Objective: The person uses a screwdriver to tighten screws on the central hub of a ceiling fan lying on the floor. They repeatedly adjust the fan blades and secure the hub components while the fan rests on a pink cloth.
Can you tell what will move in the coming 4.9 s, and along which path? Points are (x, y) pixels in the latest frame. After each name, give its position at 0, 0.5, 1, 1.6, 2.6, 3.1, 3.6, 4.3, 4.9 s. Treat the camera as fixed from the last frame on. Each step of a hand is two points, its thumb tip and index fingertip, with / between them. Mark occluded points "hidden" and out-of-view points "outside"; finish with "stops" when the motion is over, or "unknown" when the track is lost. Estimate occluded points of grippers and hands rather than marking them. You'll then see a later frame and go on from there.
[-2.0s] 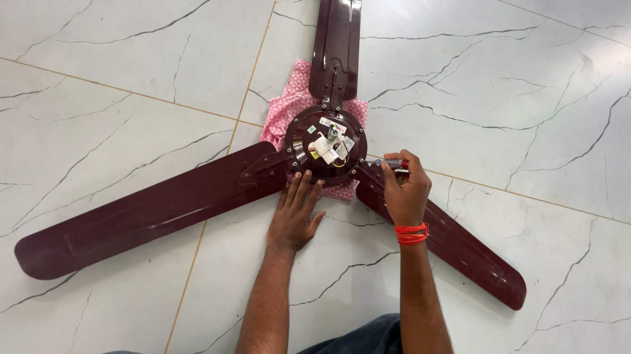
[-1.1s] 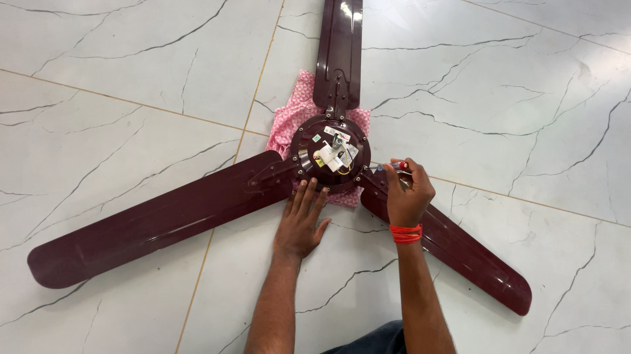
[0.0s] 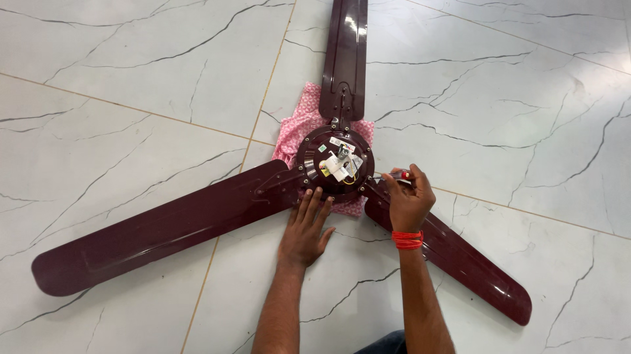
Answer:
screwdriver with clear handle and red cap: (394, 176) (397, 178) (395, 171) (393, 174) (385, 176) (413, 172) (396, 175) (347, 188) (360, 185)
right hand: (387, 174)/(406, 164) (390, 172)/(407, 159) (396, 173)/(414, 155) (394, 173)/(407, 155) (380, 180)/(380, 173) (406, 169)/(409, 166) (387, 171)/(395, 179) (342, 192)/(346, 184) (355, 186)/(358, 179)

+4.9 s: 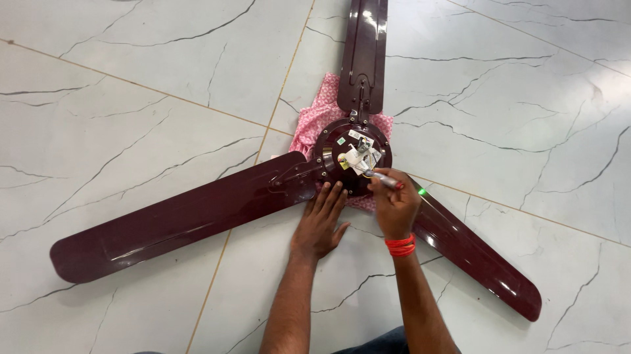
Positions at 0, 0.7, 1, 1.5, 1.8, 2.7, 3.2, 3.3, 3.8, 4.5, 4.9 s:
screwdriver with clear handle and red cap: (380, 177) (423, 146) (420, 142) (416, 136) (403, 141) (402, 141) (401, 139) (401, 139) (401, 124) (386, 122) (378, 117)
right hand: (374, 178)/(378, 171) (418, 144)/(424, 142) (414, 138)/(421, 141) (408, 135)/(416, 138) (406, 139)/(426, 147) (406, 143)/(417, 146) (408, 145)/(415, 145) (408, 146)/(415, 145) (405, 125)/(421, 139) (387, 121)/(400, 133) (381, 116)/(393, 110)

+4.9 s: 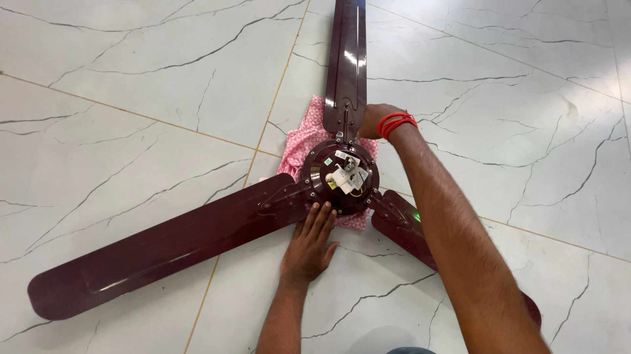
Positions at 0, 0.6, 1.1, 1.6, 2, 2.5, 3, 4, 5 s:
screwdriver with clear handle and red cap: (360, 137) (346, 131) (358, 136) (351, 131) (366, 113) (363, 123) (372, 122) (369, 120) (363, 127)
right hand: (363, 136)/(374, 129) (363, 133)/(368, 134) (359, 141)/(373, 132) (360, 132)/(368, 133) (352, 117)/(369, 108) (352, 128)/(360, 121) (362, 127)/(373, 100) (367, 117)/(376, 100) (366, 126)/(377, 132)

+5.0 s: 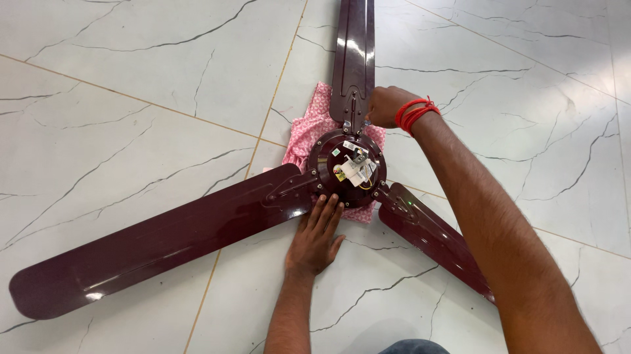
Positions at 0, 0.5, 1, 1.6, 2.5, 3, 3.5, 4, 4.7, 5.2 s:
screwdriver with clear handle and red cap: (367, 118) (368, 118) (363, 135) (367, 179) (350, 194) (341, 185) (343, 184) (342, 188) (340, 193) (336, 193)
left hand: (344, 238)/(340, 203) (345, 237)/(340, 203) (340, 239)/(339, 204) (289, 230)/(288, 192) (281, 233)/(291, 187) (273, 225)/(295, 191) stops
right hand: (371, 117)/(381, 124) (377, 120)/(367, 121) (365, 132)/(371, 137) (362, 178)/(366, 174) (347, 197)/(353, 196) (344, 183)/(361, 187) (359, 182)/(355, 181) (343, 187)/(357, 185) (345, 197)/(360, 195) (343, 193)/(351, 192)

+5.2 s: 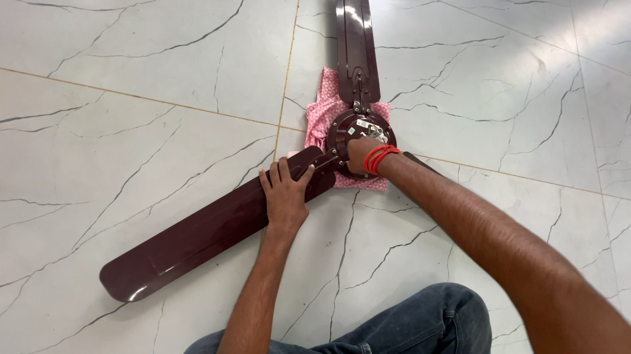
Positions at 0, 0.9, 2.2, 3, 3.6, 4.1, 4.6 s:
screwdriver with clear handle and red cap: (346, 162) (347, 164) (327, 161) (327, 158) (345, 142) (339, 146) (327, 134)
left hand: (295, 197)/(310, 166) (296, 196)/(312, 165) (318, 189)/(338, 161) (329, 173)/(331, 159) (336, 150)/(348, 135) (338, 151)/(341, 134) (328, 134)/(321, 107)
right hand: (352, 162)/(359, 161) (357, 164)/(362, 165) (358, 178)/(360, 187) (326, 186)/(329, 183) stops

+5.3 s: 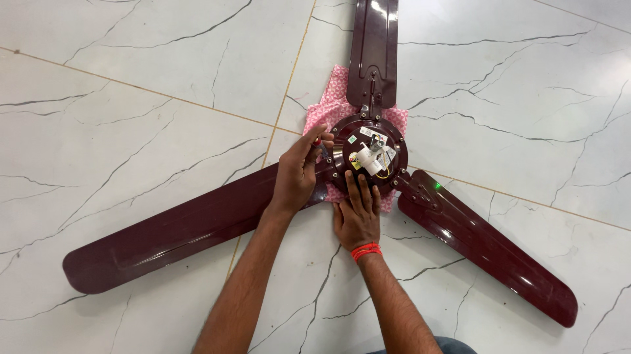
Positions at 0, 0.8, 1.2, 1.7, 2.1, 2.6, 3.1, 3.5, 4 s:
screwdriver with clear handle and red cap: (322, 148) (320, 151) (332, 145) (328, 151) (334, 155) (333, 143) (341, 146) (334, 148) (334, 154)
left hand: (319, 150)/(326, 125) (328, 154)/(324, 142) (344, 153)/(338, 139) (336, 159)/(327, 152) (338, 160)/(334, 152) (345, 157)/(336, 118) (343, 150)/(348, 128) (339, 146)/(335, 133) (337, 156)/(340, 137)

